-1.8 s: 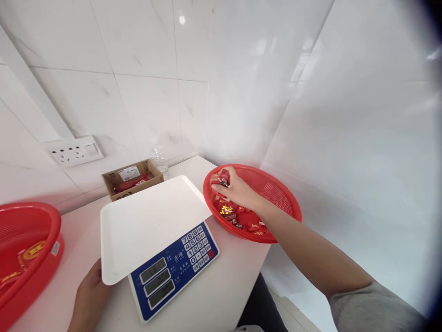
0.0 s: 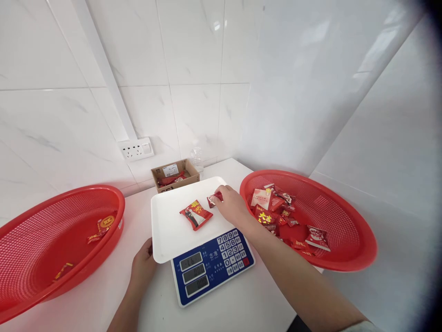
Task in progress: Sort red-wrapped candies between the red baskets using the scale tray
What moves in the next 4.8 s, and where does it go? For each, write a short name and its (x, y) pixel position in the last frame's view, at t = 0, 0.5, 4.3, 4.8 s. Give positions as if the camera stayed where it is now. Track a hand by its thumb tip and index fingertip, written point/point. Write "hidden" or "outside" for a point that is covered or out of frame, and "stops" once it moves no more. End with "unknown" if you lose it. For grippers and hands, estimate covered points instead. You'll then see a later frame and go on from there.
orange-red candy with yellow lettering: hidden hidden (280, 206) (227, 214)
right hand: (214, 196)/(214, 197) (213, 200)/(212, 202) (278, 209)/(271, 208) (232, 215)/(225, 207)

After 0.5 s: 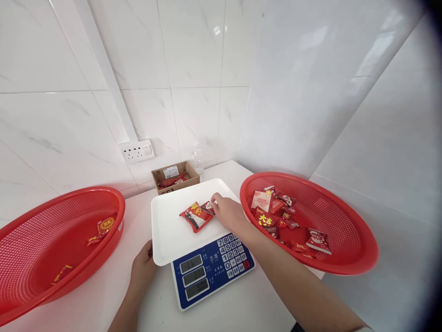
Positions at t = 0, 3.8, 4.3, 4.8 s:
orange-red candy with yellow lettering: hidden (280, 208) (227, 216) (205, 224)
small red candy: hidden hidden (242, 226) (222, 211)
right hand: (214, 202)/(212, 203) (279, 212)/(271, 210) (232, 217)/(225, 209) (221, 224)/(213, 200)

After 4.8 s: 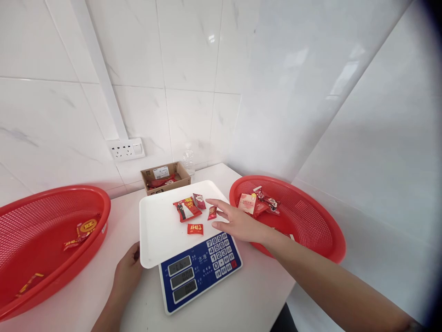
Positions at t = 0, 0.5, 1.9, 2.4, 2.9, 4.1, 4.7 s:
small red candy: (212, 212) hidden (201, 217) (201, 217) (201, 217) (201, 217) (201, 224)
red KitKat packet: (286, 240) (286, 240) hidden hidden hidden (204, 205) (207, 207)
right hand: (212, 224)/(204, 200) (202, 237)/(194, 224) (285, 253)/(272, 237) (277, 230)/(275, 223) unknown

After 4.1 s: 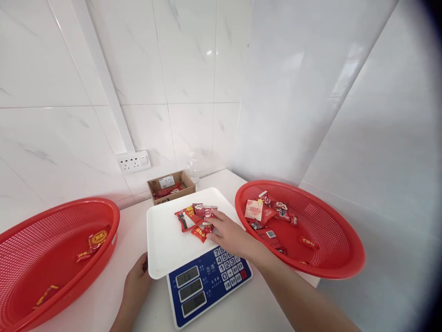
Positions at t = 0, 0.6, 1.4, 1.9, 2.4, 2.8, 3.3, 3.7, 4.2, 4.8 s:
orange-red candy with yellow lettering: (199, 233) (199, 233) (191, 244) (189, 244) (193, 251) (193, 251) (192, 248) (195, 232) (194, 234) hidden
small red candy: (206, 227) (208, 232) hidden hidden hidden (215, 240) hidden hidden hidden hidden
right hand: (207, 234)/(205, 219) (208, 243)/(202, 230) (199, 264)/(189, 250) (194, 244)/(190, 232) (187, 243)/(184, 235) (206, 229)/(206, 216) (187, 256)/(188, 225) (194, 239)/(191, 218) (205, 241)/(193, 225) (178, 244)/(174, 231)

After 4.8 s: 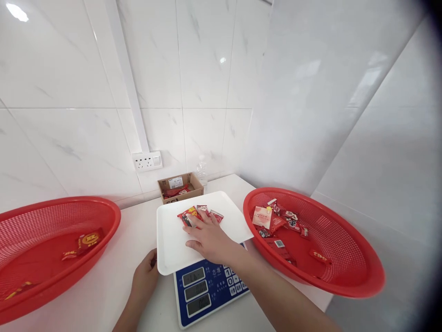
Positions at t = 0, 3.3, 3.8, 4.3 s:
red plastic basket: (52, 253) (52, 253) (52, 253) (71, 253)
left hand: (163, 261)/(165, 249) (133, 239)/(125, 231) (136, 256)/(133, 250) (143, 243)/(137, 239)

